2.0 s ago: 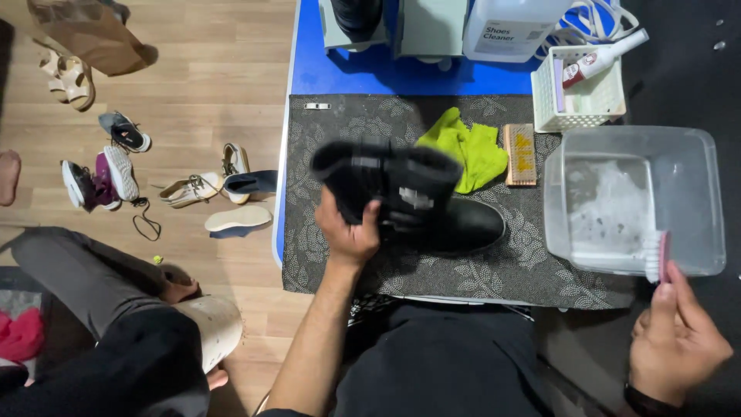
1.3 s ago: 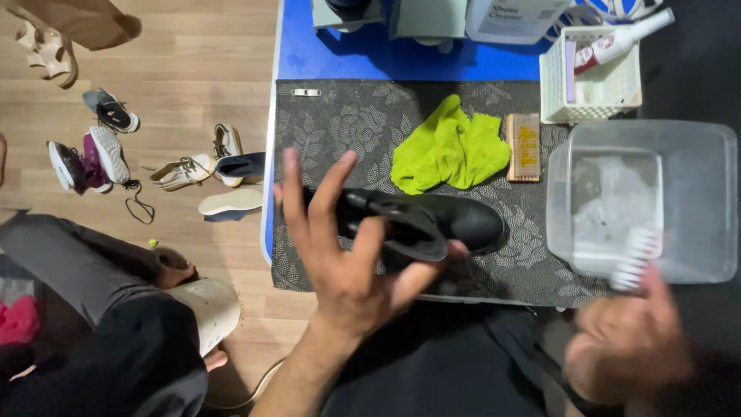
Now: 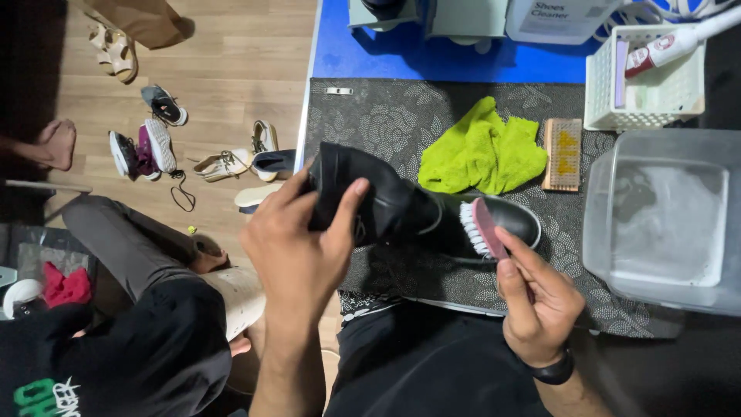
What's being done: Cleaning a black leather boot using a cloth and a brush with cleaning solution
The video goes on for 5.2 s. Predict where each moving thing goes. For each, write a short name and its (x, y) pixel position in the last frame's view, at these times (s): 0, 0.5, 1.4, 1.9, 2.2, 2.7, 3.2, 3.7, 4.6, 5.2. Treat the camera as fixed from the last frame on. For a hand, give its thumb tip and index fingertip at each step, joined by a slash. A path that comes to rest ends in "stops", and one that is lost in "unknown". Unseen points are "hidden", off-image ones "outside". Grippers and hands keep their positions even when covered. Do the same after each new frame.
black leather boot: (411, 208) (418, 225) (497, 157) (555, 193) (545, 206) (528, 218) (532, 211) (538, 206) (545, 205) (537, 205)
pink brush with white bristles: (483, 229) (511, 212) (527, 215) (502, 214) (489, 165) (476, 180) (450, 189) (485, 163) (491, 163) (488, 154)
left hand: (363, 182)/(336, 207) (444, 249)/(428, 255) (401, 218)/(435, 204) (445, 286)/(459, 259) (431, 276)/(426, 250) (416, 274)/(413, 263) (454, 261)/(434, 246) (434, 238)/(422, 226) (431, 255)/(437, 241) (403, 246)/(395, 245)
right hand: (505, 263)/(505, 231) (522, 247)/(527, 214) (550, 260)/(556, 219) (523, 242)/(528, 209) (504, 193)/(508, 158) (494, 209)/(501, 175) (467, 218)/(467, 186) (494, 199)/(510, 164) (503, 201)/(511, 158) (498, 193)/(512, 153)

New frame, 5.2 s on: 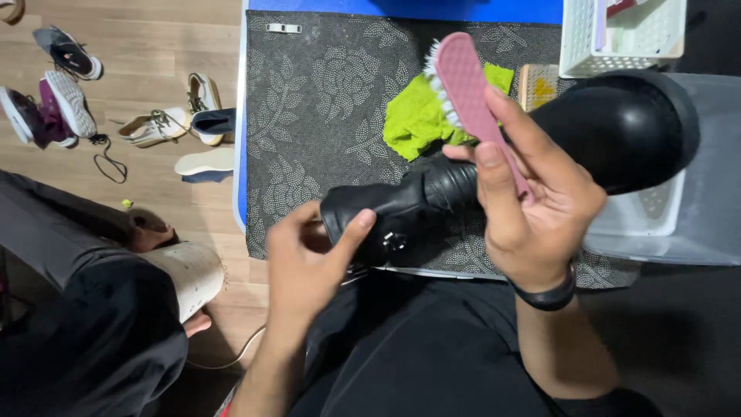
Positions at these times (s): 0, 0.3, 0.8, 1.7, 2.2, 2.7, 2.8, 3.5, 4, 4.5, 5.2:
black leather boot: (521, 162) (524, 154) (516, 161) (519, 148) (538, 146) (567, 142) (568, 137) (560, 136) (557, 140) (534, 139) (513, 112)
pink brush with white bristles: (470, 98) (464, 105) (443, 112) (453, 93) (483, 97) (549, 88) (563, 83) (567, 68) (569, 67) (559, 43) (481, 169)
left hand: (367, 215)/(358, 214) (421, 216)/(403, 205) (404, 194)/(402, 179) (424, 196)/(409, 164) (428, 195)/(432, 188) (455, 197)/(456, 189) (466, 194)/(467, 177) (451, 195)/(454, 181) (459, 211)/(449, 193) (447, 200)/(449, 184) (440, 169)/(447, 157)
right hand: (481, 149)/(498, 98) (472, 149)/(490, 102) (455, 150)/(468, 114) (464, 132)/(476, 90) (500, 142)/(513, 94) (573, 150)/(584, 93) (585, 147)/(599, 89) (590, 132)/(602, 73) (597, 137)/(606, 73) (588, 113)/(599, 51) (498, 203)/(501, 177)

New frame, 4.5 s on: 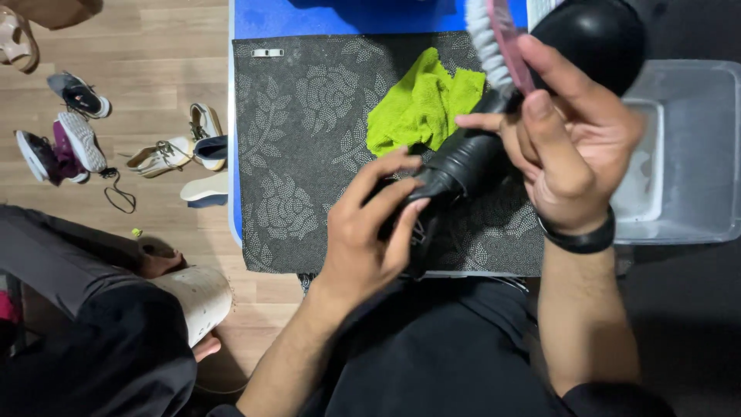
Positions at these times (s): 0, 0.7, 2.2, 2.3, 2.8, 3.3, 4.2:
black leather boot: (492, 133) (474, 111) (485, 104) (493, 105) (518, 126) (469, 125) (472, 113)
pink brush with white bristles: (500, 44) (454, 167) (468, 183) (464, 162) (473, 193) (464, 192) (460, 176)
left hand: (420, 198)/(421, 183) (412, 170)/(418, 158) (435, 176)/(439, 171) (445, 185)/(447, 180) (458, 213)/(461, 205) (431, 194)/(435, 186) (443, 193)/(443, 187)
right hand: (536, 105)/(536, 48) (475, 199)/(473, 173) (481, 212)/(482, 184) (479, 198)/(478, 169) (480, 228)/(485, 201) (473, 221)/(472, 197) (472, 211)/(465, 185)

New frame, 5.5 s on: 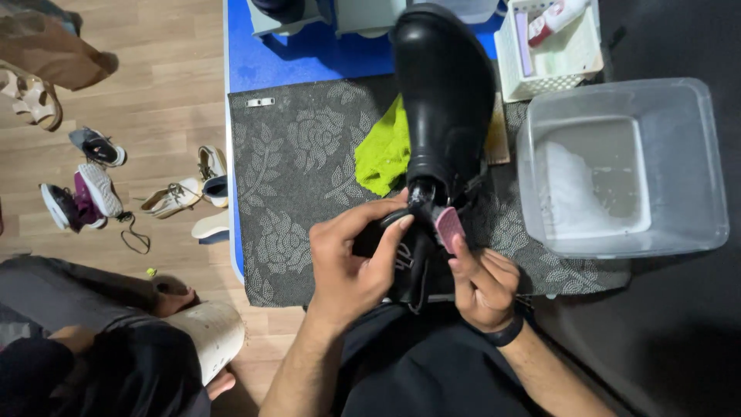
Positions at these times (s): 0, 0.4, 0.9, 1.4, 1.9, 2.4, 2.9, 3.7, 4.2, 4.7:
black leather boot: (438, 151) (452, 145) (436, 144) (410, 150) (380, 201) (374, 210) (358, 207) (368, 206) (367, 205) (361, 206)
pink brush with white bristles: (449, 229) (455, 218) (436, 216) (479, 194) (431, 189) (469, 202) (387, 212) (375, 264) (347, 236) (513, 229)
left hand: (408, 216)/(407, 210) (421, 217)/(422, 210) (391, 208)/(392, 201) (359, 195)/(371, 187) (338, 281)/(352, 267) (349, 274)/(354, 280) (338, 265)/(343, 270) (345, 269)/(354, 267) (342, 268)/(350, 265) (340, 263)/(345, 263)
right hand: (458, 258)/(455, 239) (462, 249)/(457, 227) (453, 247)/(442, 227) (490, 234)/(499, 205) (450, 226)/(446, 203) (478, 240)/(481, 212) (404, 241)/(403, 212) (397, 282)/(385, 267) (370, 262)/(356, 244) (541, 270)/(543, 293)

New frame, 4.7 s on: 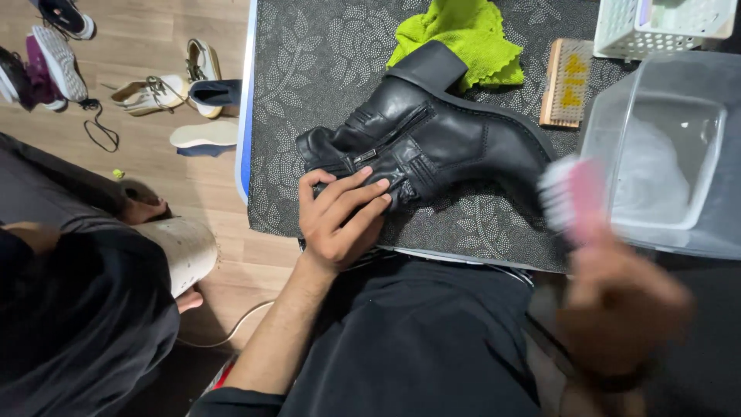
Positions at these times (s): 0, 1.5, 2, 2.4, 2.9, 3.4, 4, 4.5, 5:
black leather boot: (423, 139) (428, 137) (429, 133) (433, 136) (432, 137) (440, 135) (433, 135) (433, 135) (514, 75)
pink brush with white bristles: (575, 202) hidden hidden (634, 247) (405, 188) (399, 167) (413, 208) (441, 223) (557, 181)
left hand: (382, 201)/(387, 202) (384, 197)/(391, 199) (384, 196)/(390, 197) (390, 197)/(394, 198) (383, 201)/(393, 202) (389, 204)/(397, 202) (388, 200)/(397, 201) (381, 195)/(393, 194) (421, 152)/(419, 133)
right hand: (598, 251)/(589, 274) outside (729, 327)/outside (643, 272)/(639, 256) (418, 219)/(403, 192) (411, 206)/(397, 174) (428, 243)/(415, 216) (461, 260)/(454, 235) (563, 229)/(580, 191)

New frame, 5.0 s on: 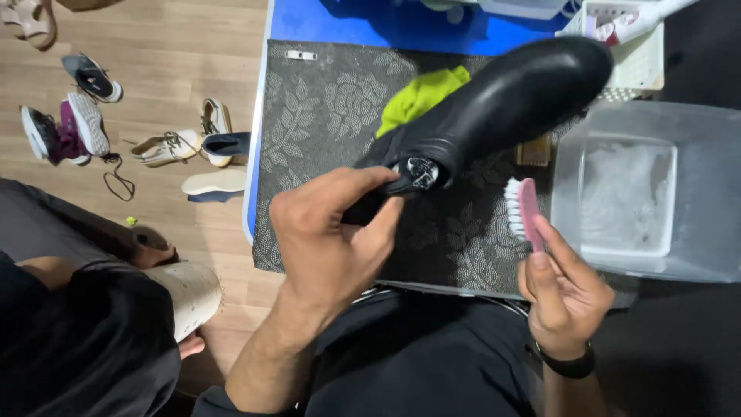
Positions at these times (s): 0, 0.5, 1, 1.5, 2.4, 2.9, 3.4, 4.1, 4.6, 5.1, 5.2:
black leather boot: (463, 130) (428, 105) (398, 93) (420, 106) (435, 117) (437, 120) (426, 107) (383, 110) (416, 104) (380, 106) (386, 107)
pink brush with white bristles: (524, 212) (438, 176) (400, 197) (420, 186) (467, 175) (425, 196) (402, 167) (394, 205) (438, 178) (392, 203) (399, 205)
left hand: (396, 191)/(392, 176) (368, 174)/(358, 164) (351, 166)/(339, 161) (387, 185)/(380, 174) (407, 195)/(399, 187) (404, 197)/(392, 191) (392, 199)/(381, 185) (331, 172)/(316, 162) (384, 182)/(371, 166) (349, 172)/(332, 158) (354, 176)/(338, 160)
right hand: (534, 255)/(546, 220) (451, 221)/(458, 187) (419, 232)/(416, 207) (430, 224)/(430, 196) (471, 219)/(481, 193) (445, 233)/(446, 205) (430, 204)/(422, 173) (418, 239)/(413, 234) (453, 218)/(455, 190) (410, 236)/(400, 212) (422, 240)/(411, 219)

